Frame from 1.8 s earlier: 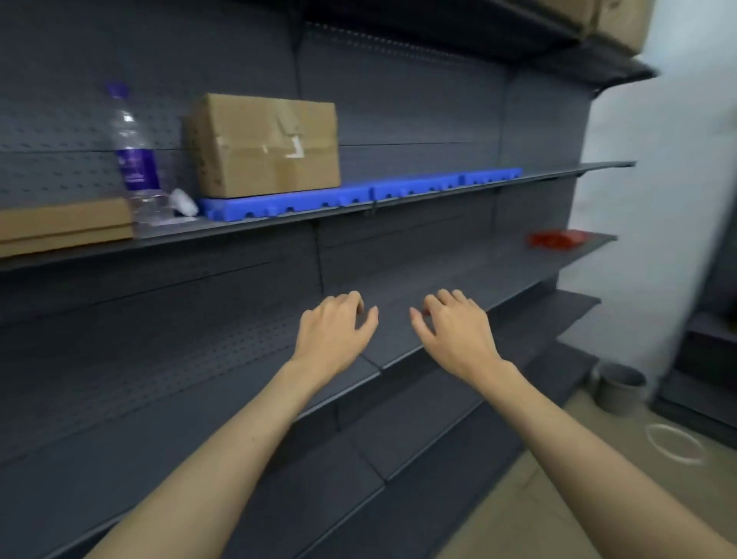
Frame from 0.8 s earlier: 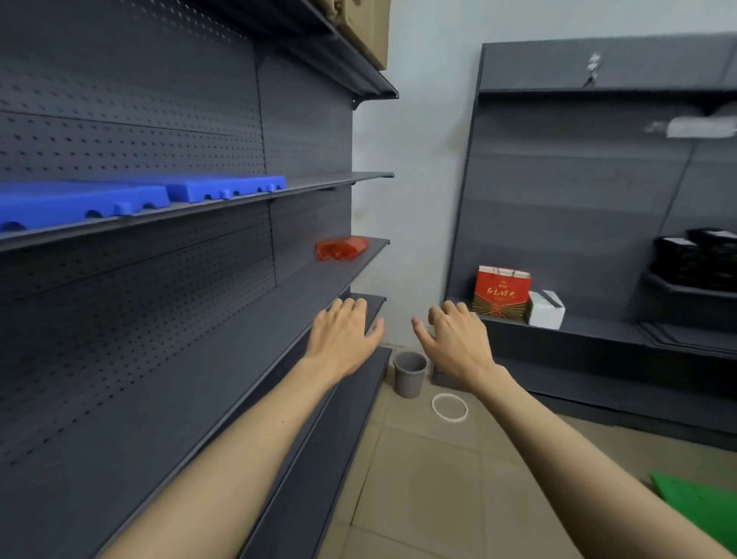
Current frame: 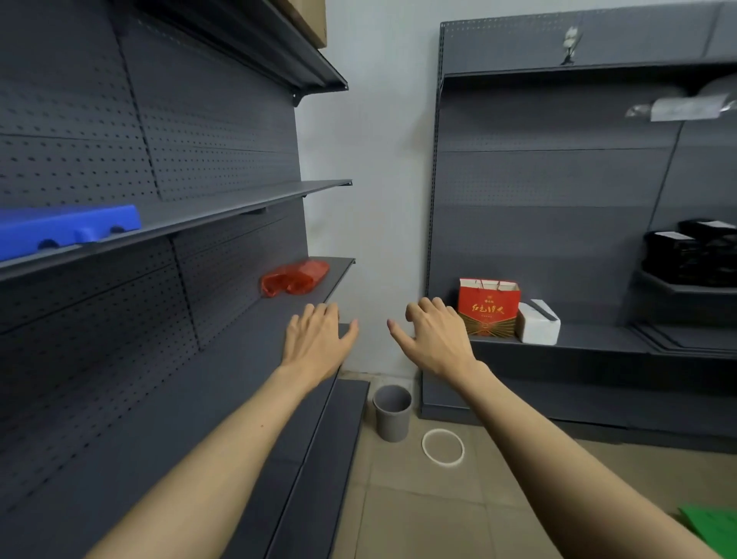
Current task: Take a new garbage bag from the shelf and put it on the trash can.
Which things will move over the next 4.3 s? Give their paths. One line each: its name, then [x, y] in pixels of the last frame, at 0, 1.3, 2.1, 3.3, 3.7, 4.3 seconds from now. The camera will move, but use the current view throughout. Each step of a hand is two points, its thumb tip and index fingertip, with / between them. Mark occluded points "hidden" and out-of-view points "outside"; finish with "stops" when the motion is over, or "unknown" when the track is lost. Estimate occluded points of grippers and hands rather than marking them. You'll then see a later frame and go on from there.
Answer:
red plastic garbage bag: [295, 278] [295, 278] [295, 278] [385, 282] [397, 314] [391, 370]
left hand: [352, 320]/[333, 326] [306, 253]/[295, 258] [280, 277]/[270, 270] [367, 269]/[372, 266] [384, 303]/[387, 302] [378, 353]/[379, 354]
right hand: [392, 319]/[414, 325] [324, 252]/[334, 255] [307, 279]/[309, 271] [400, 276]/[395, 269] [411, 307]/[406, 306] [402, 360]/[396, 362]

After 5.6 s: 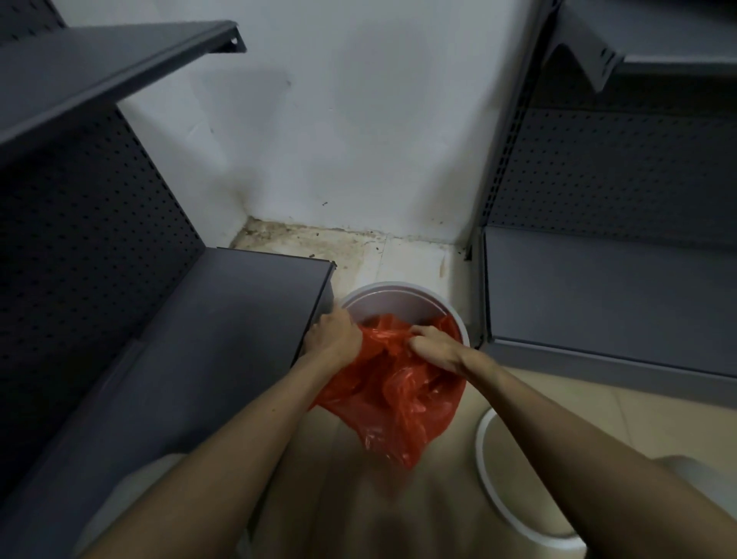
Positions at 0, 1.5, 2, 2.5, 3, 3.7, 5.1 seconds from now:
red plastic garbage bag: [391, 384] [386, 366] [393, 350] [396, 363] [400, 372] [403, 361] [399, 344]
left hand: [347, 322]/[348, 322] [324, 335]/[308, 351] [334, 319]/[331, 296] [361, 366]/[352, 341] [356, 417]/[331, 320] [340, 352]/[351, 320] [360, 343]/[353, 317]
right hand: [410, 346]/[400, 350] [451, 344]/[446, 343] [429, 292]/[440, 284] [423, 367]/[436, 342] [442, 412]/[456, 326] [462, 332]/[456, 315] [449, 341]/[453, 326]

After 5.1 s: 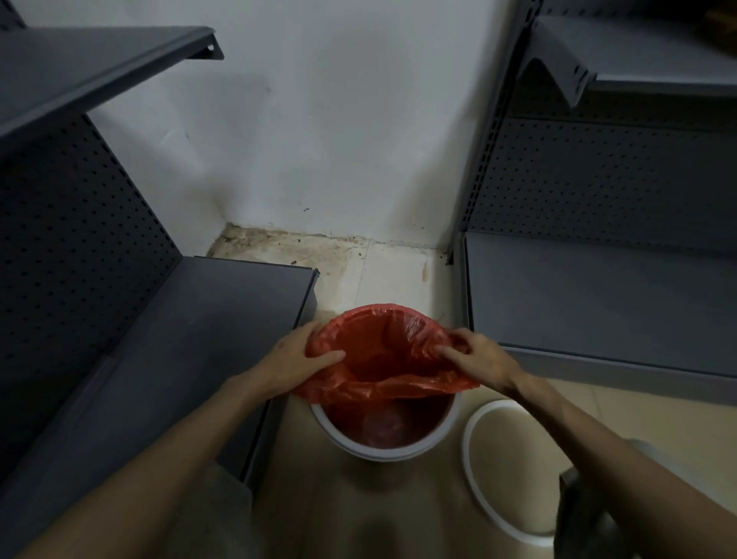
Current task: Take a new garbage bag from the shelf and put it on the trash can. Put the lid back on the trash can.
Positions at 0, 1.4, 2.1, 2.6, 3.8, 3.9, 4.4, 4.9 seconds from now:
red plastic garbage bag: [386, 353] [383, 338] stops
white ring-shaped trash can lid: [526, 473] [526, 473] [526, 473] [526, 473] [526, 473] [526, 473] [524, 469] [569, 451]
left hand: [346, 354]/[339, 327] [308, 396]/[323, 361] [283, 420]/[313, 398] [317, 371]/[314, 357] [486, 361]/[481, 352] [507, 389]/[501, 378] [470, 440]/[457, 427] [499, 423]/[487, 409]
right hand: [435, 348]/[438, 333] [438, 392]/[432, 362] [446, 399]/[442, 400] [447, 377]/[446, 367] [544, 378]/[548, 393] [562, 406]/[570, 421] [571, 510]/[594, 520] [644, 500]/[664, 506]

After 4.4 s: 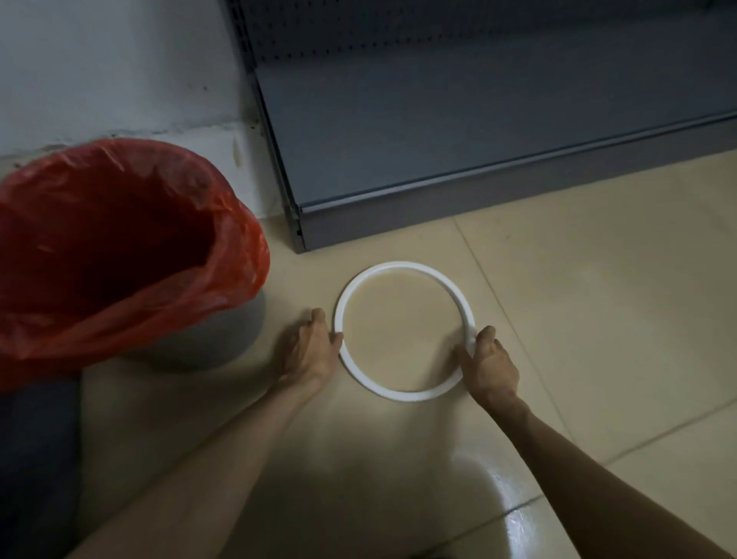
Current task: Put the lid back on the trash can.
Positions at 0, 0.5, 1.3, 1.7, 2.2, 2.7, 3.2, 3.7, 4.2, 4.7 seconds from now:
white ring-shaped trash can lid: [404, 331] [431, 291] [55, 233] [85, 236] [88, 238] [100, 243] [77, 240] [50, 235] [65, 238] [89, 243]
left hand: [339, 329]/[322, 322] [347, 296]/[330, 286] outside outside outside [1, 266]/outside outside [48, 345]/outside [31, 304]/outside [40, 287]/[7, 187]
right hand: [458, 346]/[480, 345] [514, 306]/[533, 302] [183, 200]/[169, 147] [197, 202]/[184, 156] [185, 189]/[189, 152] [171, 199]/[160, 136] [123, 198]/[146, 139] [123, 310]/[158, 161] [83, 236]/[141, 131] [98, 220]/[154, 139]

